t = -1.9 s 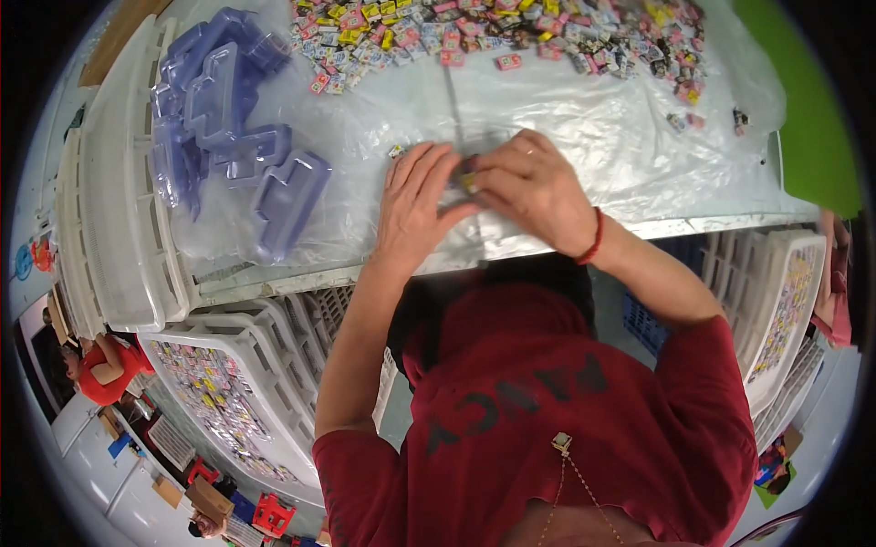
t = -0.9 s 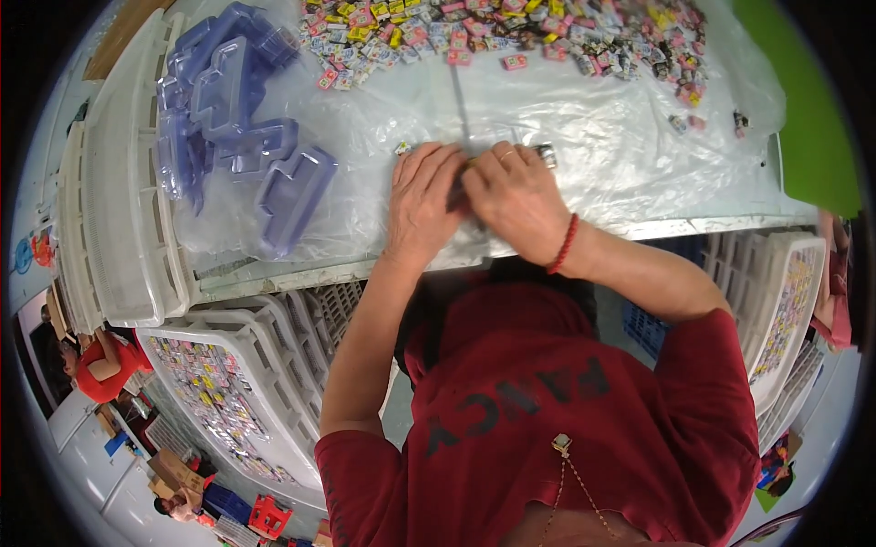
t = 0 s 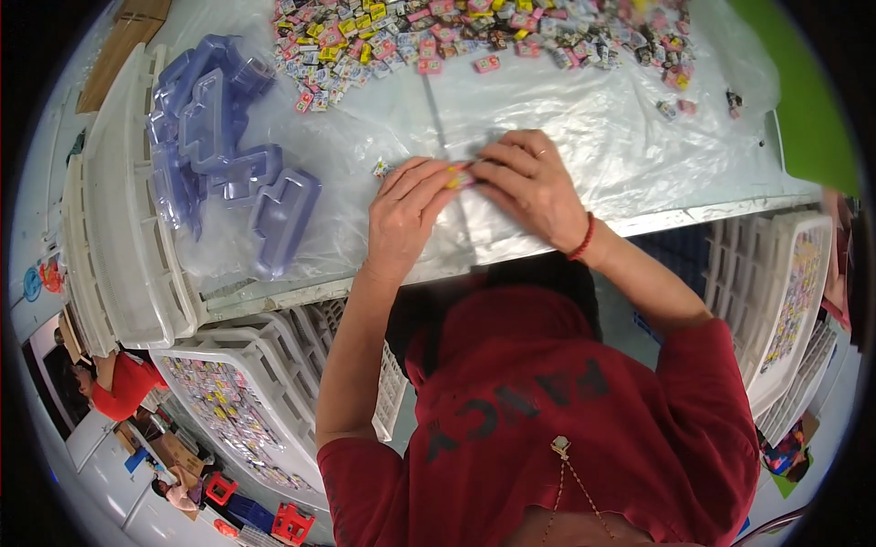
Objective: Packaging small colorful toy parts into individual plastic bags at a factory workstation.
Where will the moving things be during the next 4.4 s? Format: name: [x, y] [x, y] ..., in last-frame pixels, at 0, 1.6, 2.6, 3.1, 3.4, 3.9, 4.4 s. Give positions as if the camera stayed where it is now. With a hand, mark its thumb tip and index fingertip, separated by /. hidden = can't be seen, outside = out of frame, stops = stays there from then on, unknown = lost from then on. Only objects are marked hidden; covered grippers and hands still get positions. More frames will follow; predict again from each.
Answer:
clear plastic blister tray: [467, 178] [476, 171] [489, 170] stops
left hand: [451, 192]/[447, 174] [470, 237]/[439, 169] [487, 196]/[477, 152] [490, 197]/[479, 166] [494, 208]/[483, 165] [475, 149]/[462, 108] [485, 106]/[484, 77]
right hand: [485, 186]/[479, 167] [504, 218]/[494, 145] [502, 173]/[505, 152] [501, 178]/[508, 161] [504, 185]/[508, 167] [517, 113]/[513, 92] [544, 69]/[536, 51]

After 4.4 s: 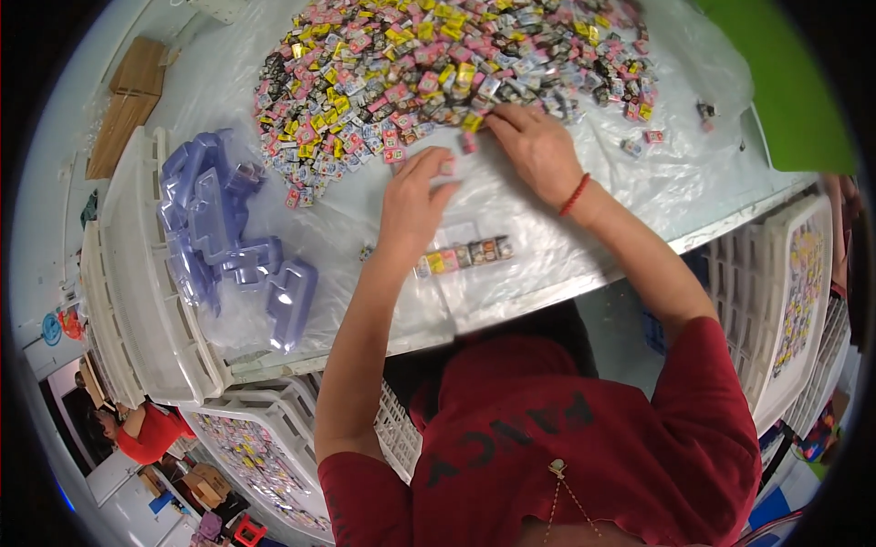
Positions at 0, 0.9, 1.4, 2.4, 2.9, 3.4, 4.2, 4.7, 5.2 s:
clear plastic blister tray: [463, 254] [463, 254] [463, 254] [466, 237] [472, 254] stops
small pink toy piece: [446, 167] [436, 182] [441, 241] [435, 227] [449, 245] [449, 245] [449, 245] hidden hidden
small yellow toy piece: hidden hidden hidden hidden [485, 155] [486, 149] [497, 169] [476, 231] [466, 223]
small pink and dark toy piece: hidden hidden hidden hidden hidden [414, 113] [422, 200] [464, 237] hidden
left hand: [452, 183]/[447, 156] [443, 184]/[435, 172] [445, 245]/[439, 232] [441, 239]/[440, 229] [438, 181]/[431, 168] [429, 140]/[426, 130] [429, 213]/[416, 201] [463, 247]/[456, 233] [461, 247]/[456, 235]
right hand: [502, 135]/[492, 119] [479, 154]/[461, 140] [495, 153]/[487, 135] [472, 125]/[464, 109] [489, 160]/[485, 146] [491, 154]/[486, 139] [502, 173]/[497, 160] [485, 238]/[477, 223] [485, 242]/[479, 230]

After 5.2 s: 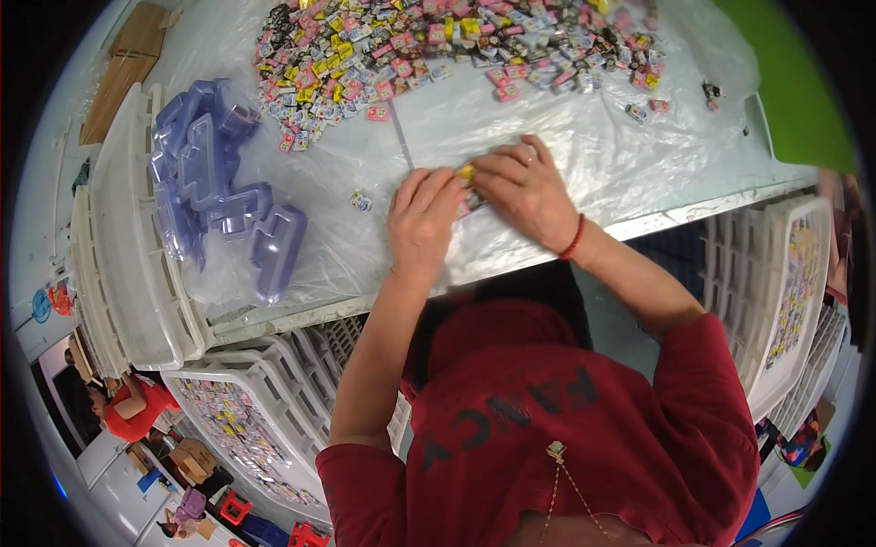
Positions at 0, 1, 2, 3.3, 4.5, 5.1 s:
clear plastic blister tray: [471, 201] [469, 199] [475, 191] [461, 190] [247, 349] [215, 406]
small yellow toy piece: hidden hidden hidden [434, 205] [237, 385] hidden
small pink toy piece: hidden hidden hidden [438, 179] [225, 358] hidden
small yellow toy piece: [467, 172] [467, 173] [470, 173] [470, 167] [242, 315] hidden
small pink and dark toy piece: hidden hidden hidden [455, 171] [238, 322] hidden
left hand: [460, 197]/[455, 183] [450, 189]/[458, 179] [448, 191]/[454, 178] [414, 219]/[409, 210] [244, 364]/[239, 345] [201, 412]/[203, 410]
right hand: [485, 193]/[480, 179] [486, 206]/[477, 177] [489, 216]/[474, 201] [520, 178]/[516, 160] [364, 248]/[355, 239] [383, 228]/[384, 225]

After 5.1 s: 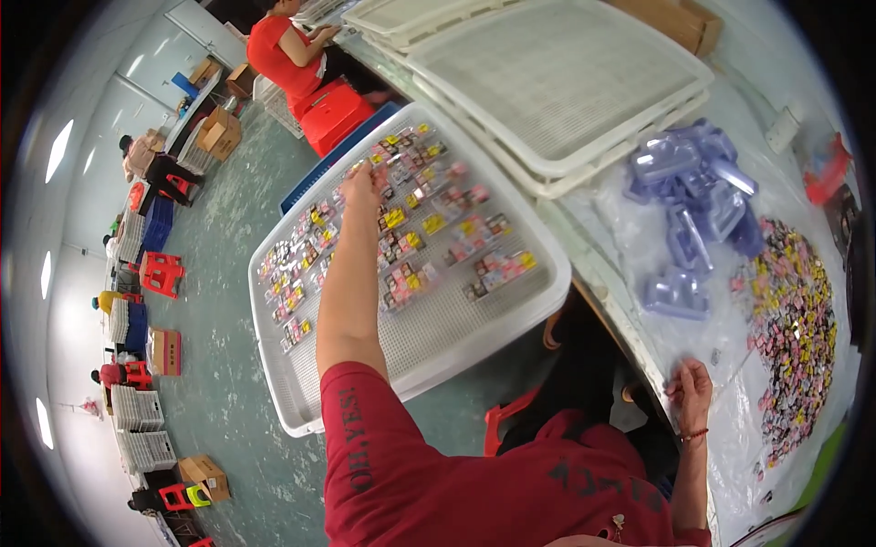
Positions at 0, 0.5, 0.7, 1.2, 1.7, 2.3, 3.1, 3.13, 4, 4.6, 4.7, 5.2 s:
clear plastic blister tray: [378, 178] [386, 166] [393, 159] hidden hidden hidden hidden hidden hidden hidden hidden hidden
left hand: [365, 159]/[367, 160] [378, 149]/[379, 151] [388, 150]/[387, 154] [415, 148]/[405, 143] [413, 146]/[405, 137] [417, 140]/[392, 126] [501, 100]/[487, 71] [542, 114]/[538, 82] [675, 295]/[675, 290] [708, 307]/[715, 305] [708, 375]/[719, 374] [688, 384]/[702, 348]
right hand: [684, 366]/[681, 364] [687, 371]/[685, 369] [686, 372]/[685, 370] [686, 372]/[684, 371] [685, 375]/[684, 372] [683, 374]/[681, 371] [674, 372]/[672, 367] [675, 373]/[673, 368] [686, 418]/[686, 410] [699, 420]/[699, 412] [724, 425]/[726, 417] [715, 434]/[720, 428]

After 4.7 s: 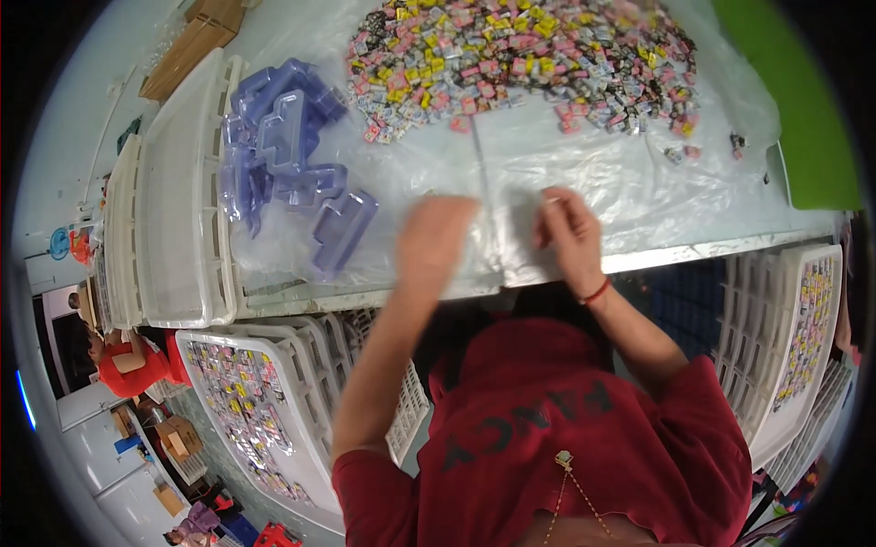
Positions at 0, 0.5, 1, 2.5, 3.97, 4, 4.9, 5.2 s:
left hand: [454, 216]/[460, 200] [468, 233]/[434, 198] [471, 201]/[448, 174] [444, 209]/[436, 197] [396, 8]/outside [396, 6]/outside outside outside
right hand: [551, 207]/[544, 196] [569, 211]/[571, 197] [554, 194]/[569, 180] [498, 180]/[495, 163] outside outside outside outside

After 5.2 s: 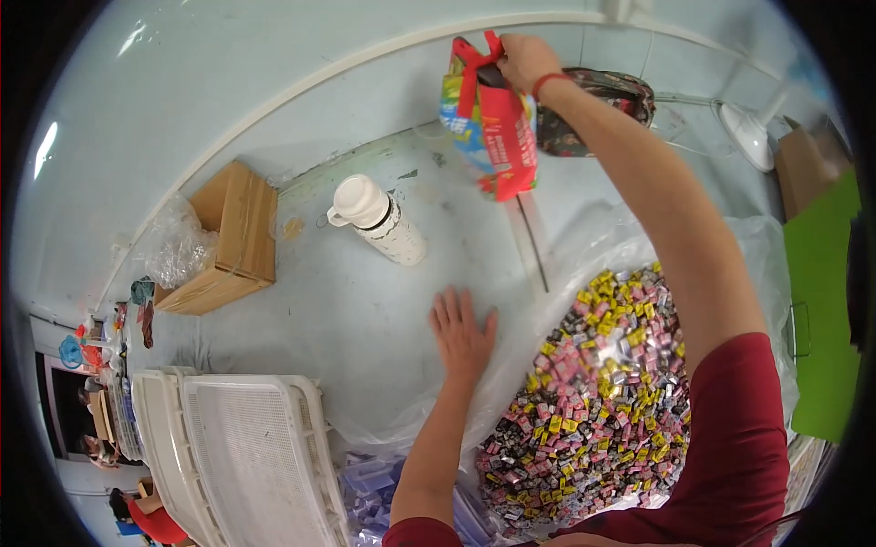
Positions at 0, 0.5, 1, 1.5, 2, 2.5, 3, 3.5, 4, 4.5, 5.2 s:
red and blue printed tote bag: [494, 129] [484, 127] [489, 140] [500, 130] [527, 115] [551, 92] [600, 252] [522, 252] [548, 211] [515, 166] [464, 159]
orange insulated food jar with gray handle: hidden [479, 72] [486, 73] [492, 73] [506, 55] outside [566, 208] [487, 185] [742, 114] [712, 171] [633, 158]
right hand: [496, 59]/[499, 51] [535, 31]/[533, 48] [450, 68]/[435, 55] [503, 82]/[508, 68] [493, 23]/[514, 34] outside [600, 108]/[624, 132] [541, 72]/[591, 110] unknown

